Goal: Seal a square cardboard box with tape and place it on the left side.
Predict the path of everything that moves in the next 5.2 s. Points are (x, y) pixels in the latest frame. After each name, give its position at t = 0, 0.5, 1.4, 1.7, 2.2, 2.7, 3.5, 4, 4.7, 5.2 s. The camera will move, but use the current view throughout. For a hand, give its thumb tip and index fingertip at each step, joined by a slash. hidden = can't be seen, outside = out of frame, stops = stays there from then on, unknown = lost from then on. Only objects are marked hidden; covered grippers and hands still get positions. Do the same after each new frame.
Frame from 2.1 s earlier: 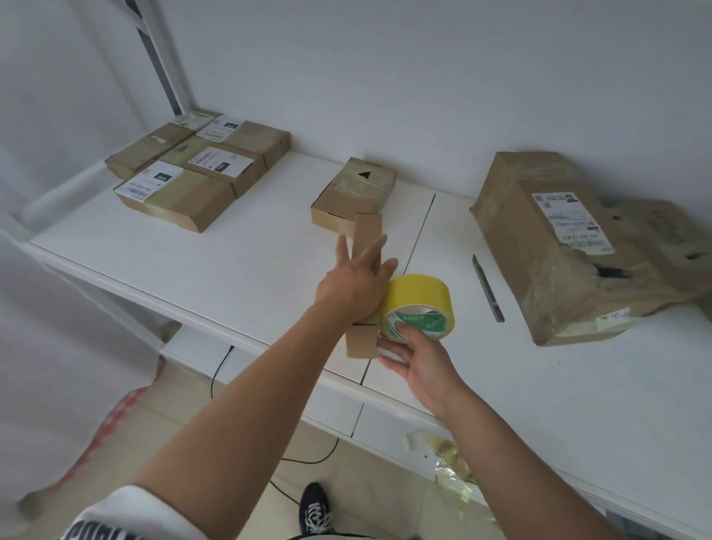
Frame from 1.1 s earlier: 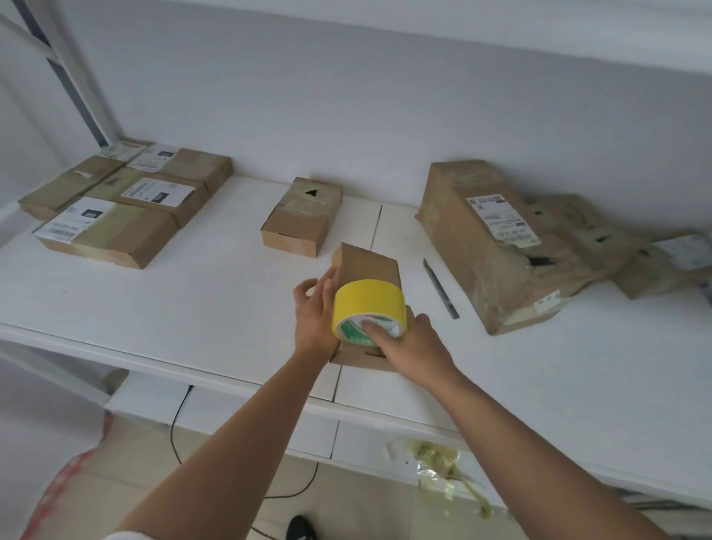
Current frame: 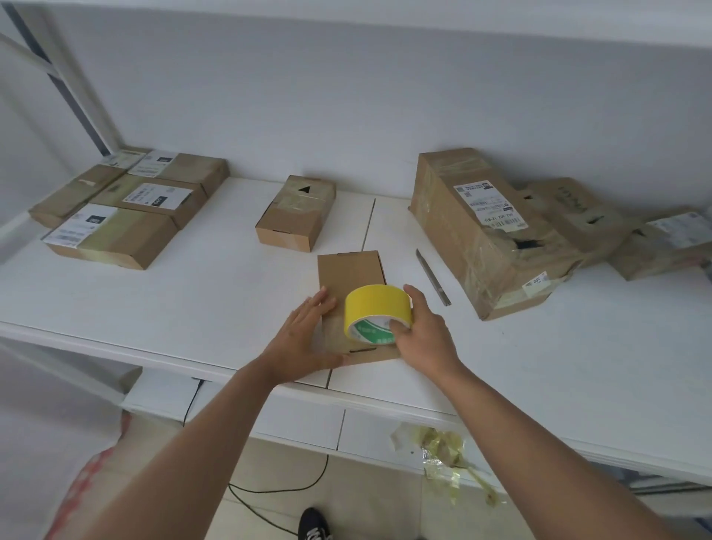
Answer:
yellow tape roll: (378, 315) (363, 315) (414, 318) (415, 322) stops
left hand: (347, 362)/(332, 296) (357, 360)/(331, 292) (356, 360)/(328, 291) (356, 360)/(327, 291) (360, 358)/(329, 289) (364, 286)/(340, 271) (371, 296)/(353, 268) (350, 291)/(347, 273) (377, 294)/(347, 274) (387, 296)/(345, 267)
right hand: (394, 320)/(406, 286) (373, 321)/(386, 316) (429, 321)/(428, 306) (435, 327)/(432, 313) (433, 333)/(436, 317) (430, 335)/(435, 318) (427, 334)/(435, 310) (427, 334)/(434, 309) (428, 336)/(436, 311) (418, 335)/(431, 323)

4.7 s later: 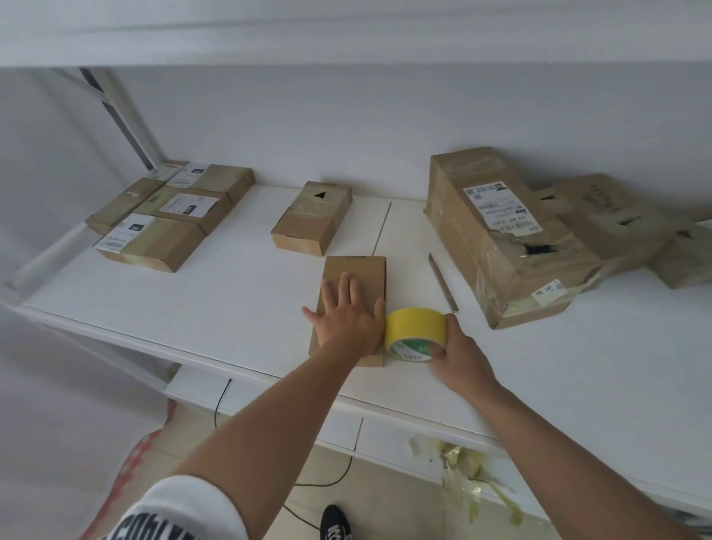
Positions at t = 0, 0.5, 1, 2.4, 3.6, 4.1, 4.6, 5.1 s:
small cardboard box with shipping label: (352, 306) (351, 305) (336, 294) (314, 302) (313, 293) (352, 296) (357, 303) (359, 309)
yellow tape roll: (416, 335) (414, 333) (359, 293) (336, 294) (350, 310) (361, 322) (357, 321) (382, 324)
left hand: (379, 299)/(352, 279) (388, 301)/(350, 272) (337, 283)/(329, 271) (311, 286)/(309, 260) (307, 261)/(311, 249) (321, 284)/(320, 277) (351, 372)/(341, 310) (357, 362)/(341, 303)
right hand: (431, 343)/(442, 318) (420, 342)/(436, 330) (345, 310)/(354, 304) (353, 302)/(363, 288) (340, 324)/(348, 324) (360, 325)/(382, 304) (370, 322)/(391, 312) (396, 324)/(410, 288)

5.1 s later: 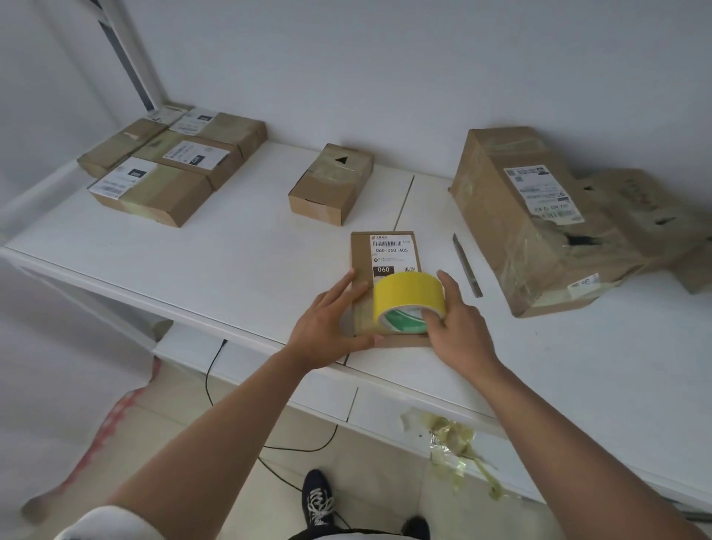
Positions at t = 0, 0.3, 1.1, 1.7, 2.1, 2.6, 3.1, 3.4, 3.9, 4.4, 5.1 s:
small cardboard box with shipping label: (387, 285) (383, 284) (372, 287) (374, 292) (374, 292) (375, 290) (373, 286) (376, 283) (373, 284) (367, 272) (375, 274)
yellow tape roll: (408, 303) (406, 303) (402, 307) (447, 311) (444, 319) (441, 318) (440, 320) (435, 324) (434, 323) (424, 289) (393, 266)
left hand: (381, 339)/(367, 277) (394, 343)/(368, 277) (382, 341)/(354, 267) (384, 343)/(353, 271) (382, 343)/(353, 272) (378, 284)/(355, 271) (405, 287)/(377, 253) (408, 287)/(381, 252) (411, 293)/(369, 252) (381, 267)/(353, 246) (381, 273)/(381, 275)
right hand: (424, 304)/(441, 268) (403, 303)/(424, 288) (403, 314)/(409, 301) (467, 318)/(470, 297) (468, 325)/(469, 303) (465, 324)/(467, 299) (464, 326)/(469, 302) (452, 331)/(468, 312) (449, 329)/(465, 307) (431, 291)/(449, 278) (395, 278)/(396, 282)

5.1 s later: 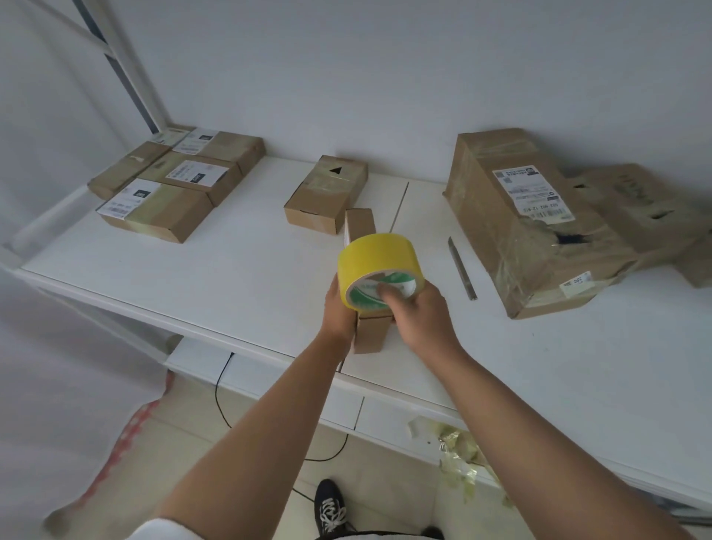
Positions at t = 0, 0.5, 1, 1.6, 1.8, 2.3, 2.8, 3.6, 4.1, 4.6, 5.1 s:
small cardboard box with shipping label: (365, 281) (367, 279) (371, 280) (367, 280) (366, 280) (393, 278) (388, 284) (376, 285) (375, 293) stops
yellow tape roll: (380, 273) (408, 278) (418, 283) (425, 303) (421, 305) (387, 300) (375, 306) (384, 309) (446, 329) stops
left hand: (369, 280)/(372, 281) (358, 266)/(356, 241) (362, 269)/(372, 250) (388, 262)/(369, 248) (381, 265)/(375, 232) (362, 285)/(354, 260) (385, 340)/(371, 290) (381, 347)/(365, 280) (376, 347)/(356, 275) (387, 289)/(361, 281) (410, 293)/(380, 258)
right hand: (383, 284)/(385, 288) (411, 287)/(417, 265) (431, 284)/(439, 262) (418, 309)/(425, 312) (411, 310)/(424, 312) (395, 306)/(416, 292) (387, 307)/(411, 280) (395, 314)/(410, 308) (469, 333)/(475, 313) stops

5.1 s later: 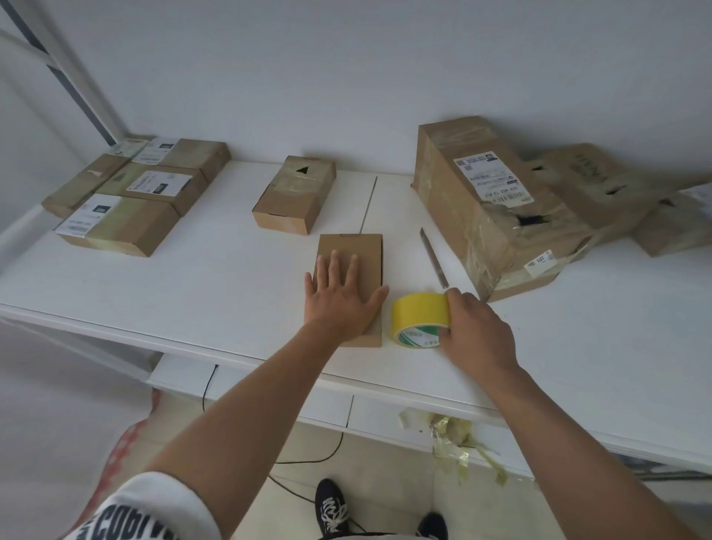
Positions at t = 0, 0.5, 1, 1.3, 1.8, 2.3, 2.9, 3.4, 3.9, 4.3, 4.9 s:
yellow tape roll: (421, 321) (423, 322) (490, 344) (494, 346) (484, 350) stops
gray utility knife: (434, 258) (434, 258) (434, 258) (434, 258) (426, 235) (418, 250) (411, 235) (387, 274) (383, 280) (388, 270) (425, 259)
left hand: (383, 286)/(352, 254) (388, 287)/(351, 254) (377, 283)/(347, 253) (376, 284)/(346, 253) (372, 282)/(345, 253) (372, 281)/(346, 252) (348, 278)/(343, 253) stops
right hand: (446, 323)/(452, 302) (439, 330)/(436, 298) (503, 346)/(483, 306) (469, 314)/(483, 302) (435, 256)/(437, 232) (421, 241)/(423, 243) (400, 232)/(403, 242) (375, 260)/(382, 278) (372, 266)/(380, 282) (376, 259)/(383, 274) (428, 266)/(414, 254)

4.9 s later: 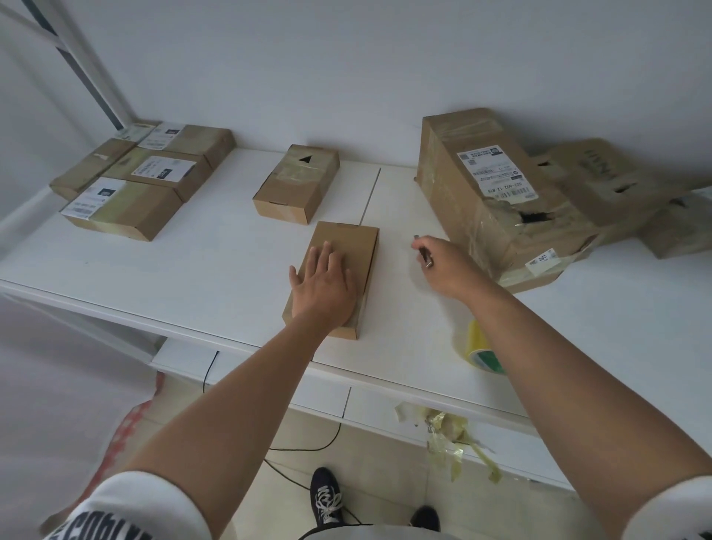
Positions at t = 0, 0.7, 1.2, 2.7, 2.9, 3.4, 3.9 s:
small cardboard box with shipping label: (336, 276) (335, 276) (336, 277) (298, 239) (303, 239) (325, 224) (265, 219)
gray utility knife: (424, 253) (428, 257) (427, 267) stops
left hand: (345, 268)/(339, 253) (373, 293)/(340, 249) (379, 306)/(338, 254) (285, 266)/(294, 267) (291, 262)/(302, 267) (311, 243)/(290, 234) (262, 251)/(279, 239)
right hand: (426, 260)/(412, 247) (429, 292)/(427, 296) (429, 317)/(430, 326) (292, 267)/(304, 263) (299, 262)/(312, 265) (321, 247)/(342, 251) (304, 218)/(298, 230)

